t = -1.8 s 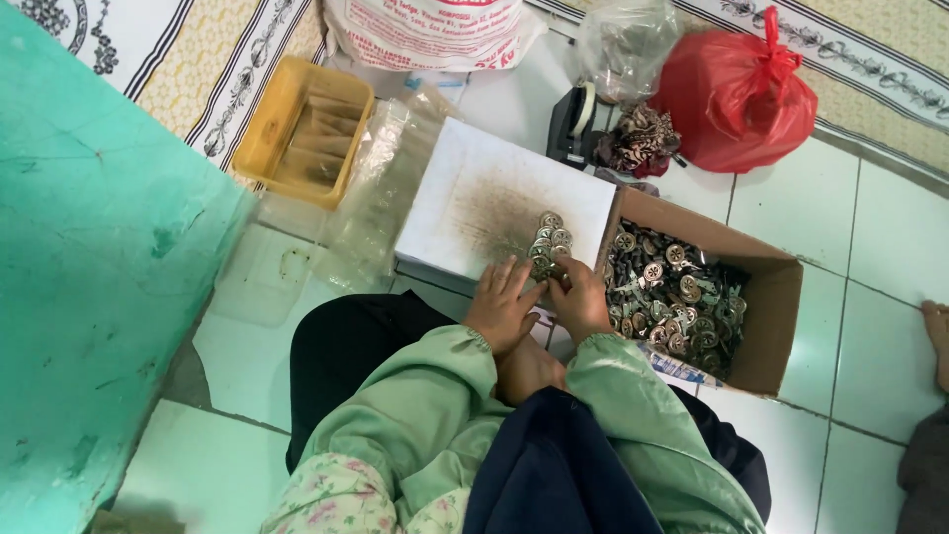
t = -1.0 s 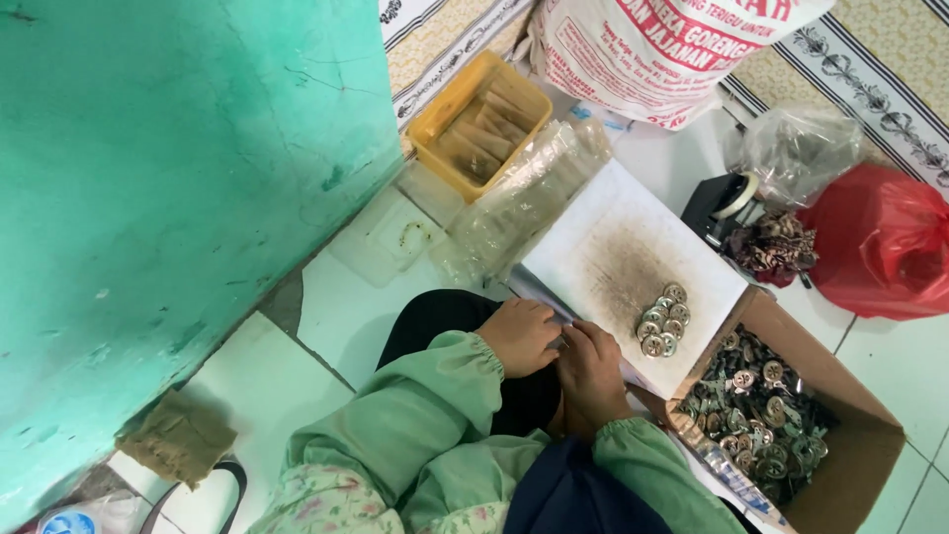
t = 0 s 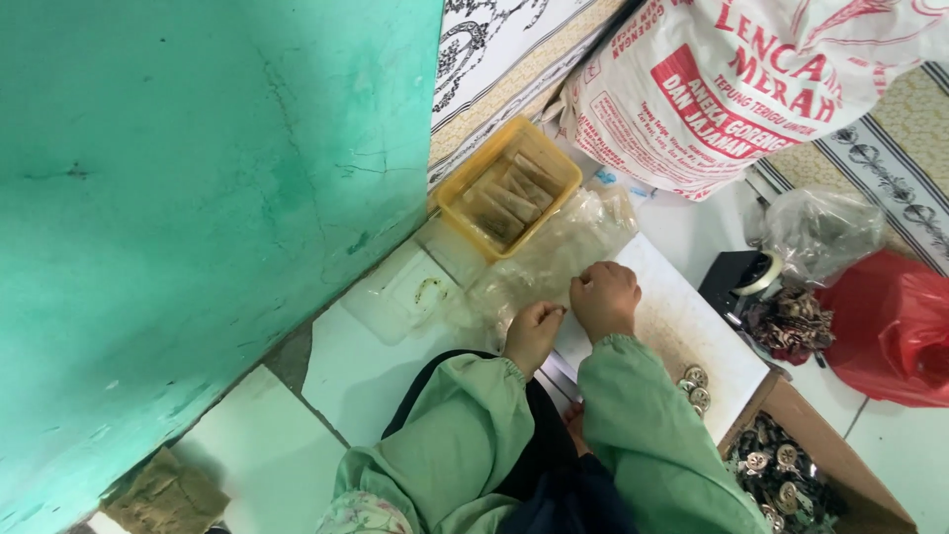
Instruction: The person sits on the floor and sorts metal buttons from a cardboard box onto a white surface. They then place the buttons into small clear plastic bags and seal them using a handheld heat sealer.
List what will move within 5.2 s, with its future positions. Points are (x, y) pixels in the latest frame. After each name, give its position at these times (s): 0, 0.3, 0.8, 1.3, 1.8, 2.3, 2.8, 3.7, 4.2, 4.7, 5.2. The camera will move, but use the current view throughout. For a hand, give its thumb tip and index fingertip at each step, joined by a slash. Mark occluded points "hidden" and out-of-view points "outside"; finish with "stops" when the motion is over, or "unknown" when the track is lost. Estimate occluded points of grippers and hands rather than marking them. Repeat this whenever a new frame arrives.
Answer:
small clear plastic bag: (537, 282) (541, 308) (615, 385) (595, 419) (580, 436) (664, 468) (645, 450) (630, 428) (563, 218) (550, 233) (624, 397)
spare clear plastic bag: hidden hidden hidden (590, 364) (593, 361) (535, 322) (600, 295) (602, 216) (621, 200) (618, 205) hidden
left hand: (561, 311)/(566, 309) (575, 344)/(584, 364) (550, 340)/(546, 319) (568, 376)/(555, 322) (563, 363)/(551, 318) (510, 277)/(513, 253) (638, 470)/(637, 432) (569, 266)/(570, 261) (557, 284)/(563, 248) (549, 302)/(551, 281) (615, 403)/(614, 375)
right hand: (580, 283)/(584, 282) (592, 340)/(595, 346) (632, 450)/(635, 458) (641, 442)/(635, 432) (618, 431)/(615, 432) (670, 508)/(671, 512) (637, 508)/(641, 506) (638, 473)/(638, 469) (571, 240)/(578, 234) (570, 259)/(571, 253) (636, 451)/(635, 441)

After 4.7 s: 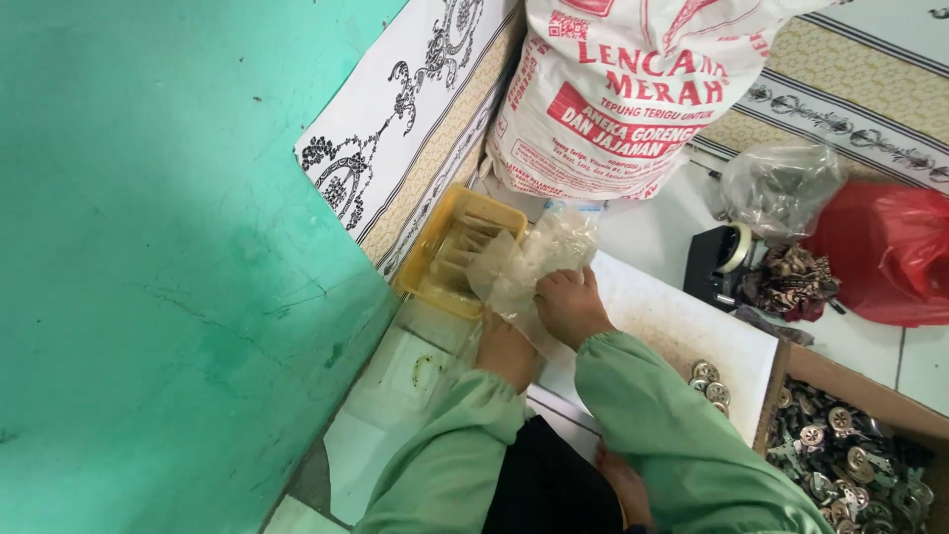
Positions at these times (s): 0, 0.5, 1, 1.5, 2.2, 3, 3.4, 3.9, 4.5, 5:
small clear plastic bag: (516, 282) (623, 428) outside outside outside outside outside (730, 488) (715, 470) (674, 451)
left hand: (535, 348)/(532, 326) (609, 441)/(603, 410) outside outside outside outside outside (727, 484)/(719, 474) (705, 449)/(702, 438) (648, 450)/(648, 448)
right hand: (541, 300)/(543, 293) (658, 479)/(655, 468) outside outside outside outside outside (744, 514)/(754, 469) (719, 477)/(739, 463) (708, 455)/(710, 443)

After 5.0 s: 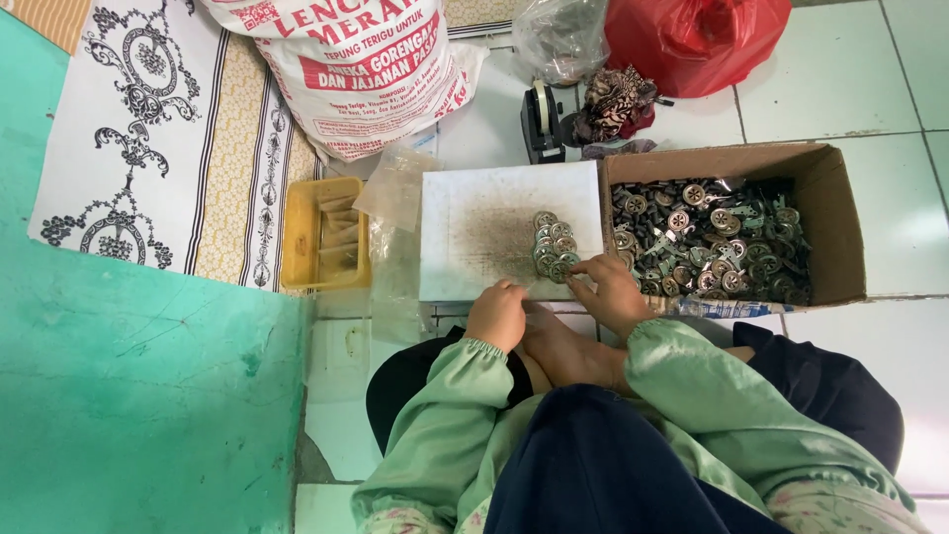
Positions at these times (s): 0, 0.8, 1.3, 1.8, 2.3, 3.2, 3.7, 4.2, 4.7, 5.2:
small clear plastic bag: (540, 292) (521, 322) (480, 303) (501, 283) (502, 290) (503, 283) (502, 279) (493, 283) (505, 277) (490, 269)
round metal button: (562, 271) (528, 320) hidden hidden hidden hidden hidden hidden hidden hidden
round metal button: (569, 261) (569, 261) (569, 261) (565, 248) (493, 290) hidden hidden hidden hidden hidden
round metal button: hidden (563, 248) (563, 248) hidden hidden hidden hidden (565, 245) (525, 242) hidden
left hand: (517, 303)/(522, 300) (509, 322)/(519, 308) (446, 306)/(464, 281) (474, 279)/(487, 255) (474, 272)/(488, 249) (472, 275)/(487, 250) (462, 271)/(480, 242) (459, 275)/(474, 247) (471, 270)/(486, 246) (455, 263)/(472, 235)
right hand: (571, 281)/(570, 271) (531, 326)/(528, 316) (585, 257)/(589, 246) (573, 265)/(581, 252) (554, 242)/(554, 226) (545, 256)/(548, 245) (541, 246)/(539, 235) (567, 253)/(579, 238) (540, 246)/(543, 238) (572, 221)/(572, 212)

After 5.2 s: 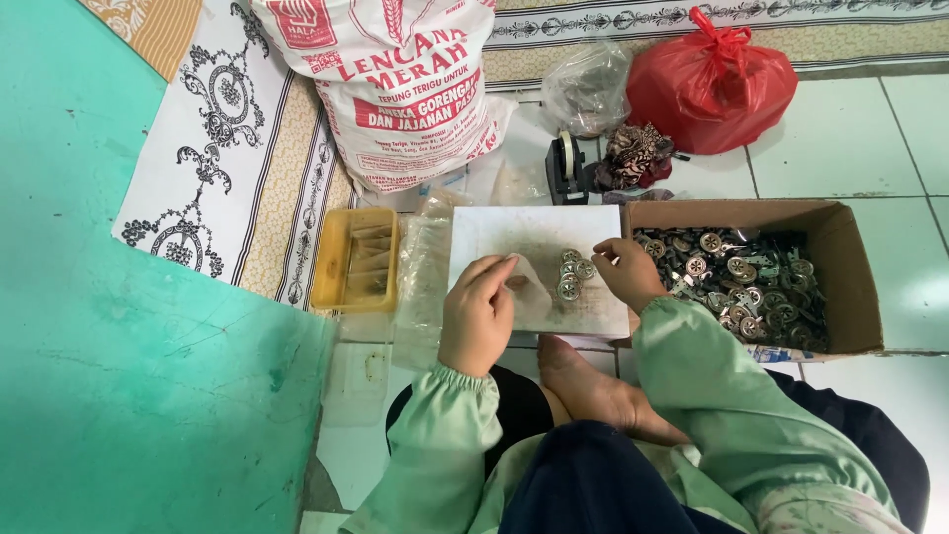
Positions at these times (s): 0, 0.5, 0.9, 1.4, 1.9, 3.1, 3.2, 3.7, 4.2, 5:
small clear plastic bag: (528, 291) (525, 292) (528, 298) (520, 302) (519, 303) (534, 307) (534, 302) (531, 309) (547, 299) (535, 306)
round metal button: (586, 268) (583, 264) (528, 279) hidden hidden hidden hidden hidden hidden hidden
round metal button: (568, 291) (568, 291) (568, 293) (567, 296) (569, 265) hidden hidden hidden hidden hidden
round metal button: (569, 277) (569, 277) (569, 277) (569, 277) (569, 277) (570, 280) (575, 285) (535, 301) hidden hidden
round metal button: (569, 267) (569, 267) (569, 267) (569, 267) (569, 267) (569, 267) (569, 267) (569, 267) (569, 267) (538, 283)
right hand: (596, 257)/(596, 249) (592, 266)/(592, 258) (542, 274)/(539, 251) (566, 301)/(574, 288) (573, 277)/(582, 269) (568, 292)/(583, 283) (573, 288)/(583, 279) (538, 284)/(549, 266) (576, 278)/(584, 272) (550, 288)/(551, 273)

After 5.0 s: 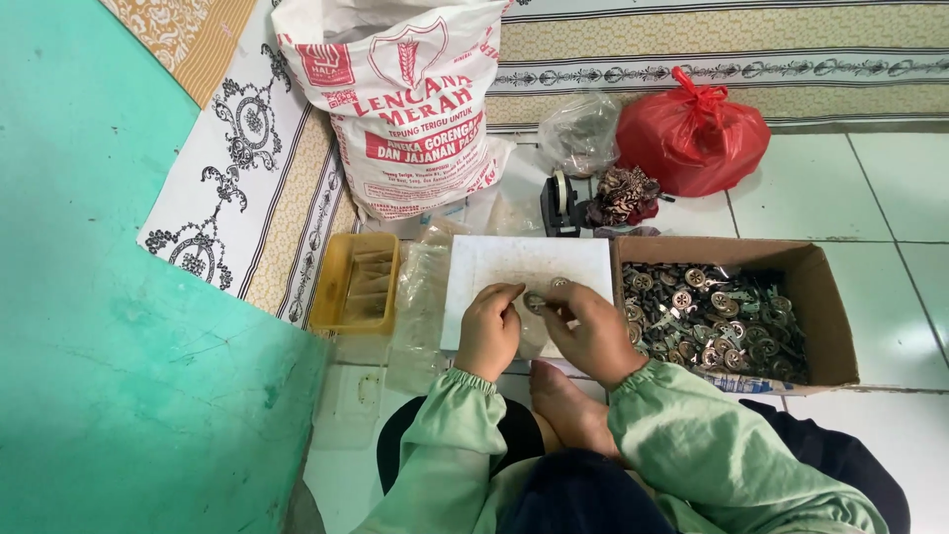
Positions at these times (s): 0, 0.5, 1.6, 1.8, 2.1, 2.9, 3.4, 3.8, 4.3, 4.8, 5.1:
small clear plastic bag: (532, 323) (528, 298) (540, 314) (559, 291) (573, 327) (584, 292) (576, 308) (574, 311) (578, 309) (572, 310) (570, 308)
left hand: (509, 302)/(523, 283) (501, 288)/(516, 264) (514, 296)/(528, 277) (524, 276)/(543, 250) (546, 315)/(562, 293) (554, 284)/(565, 241) (556, 372)/(556, 371) (563, 392)/(563, 379) (556, 370)/(553, 365) (560, 347)/(548, 336) (553, 342)/(547, 322)
right hand: (546, 307)/(548, 291) (577, 286)/(578, 278) (553, 315)/(559, 302) (592, 325)/(596, 314) (595, 343)/(606, 303) (611, 277)/(610, 271) (600, 362)/(603, 361) (593, 379)/(593, 371) (601, 369)/(602, 362) (601, 339)/(603, 335) (601, 327)/(605, 328)

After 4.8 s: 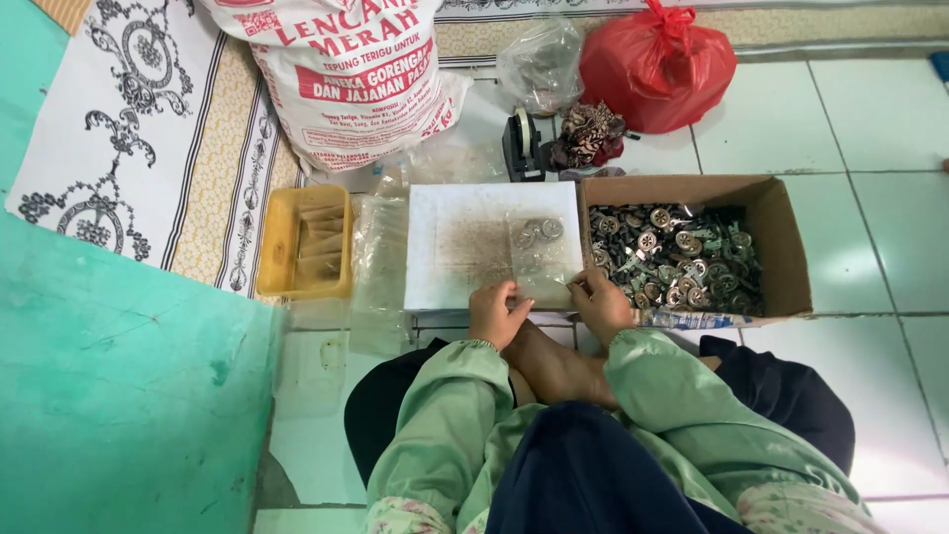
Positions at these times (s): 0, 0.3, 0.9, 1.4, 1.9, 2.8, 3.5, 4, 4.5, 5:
left hand: (530, 299)/(517, 288) (522, 294)/(516, 274) (538, 305)/(531, 278) (539, 317)/(529, 286) (538, 305)/(536, 283) (534, 295)/(527, 295) (553, 272)/(561, 252) (547, 286)/(568, 260) (546, 287)/(569, 262) (543, 308)/(551, 291)
right hand: (570, 287)/(572, 283) (570, 276)/(574, 276) (559, 270)/(571, 252) (520, 265)/(527, 261) (543, 288)/(540, 274) (545, 308)/(546, 273) (542, 325)/(546, 294) (543, 334)/(539, 296) (550, 326)/(540, 299) (555, 319)/(544, 302)

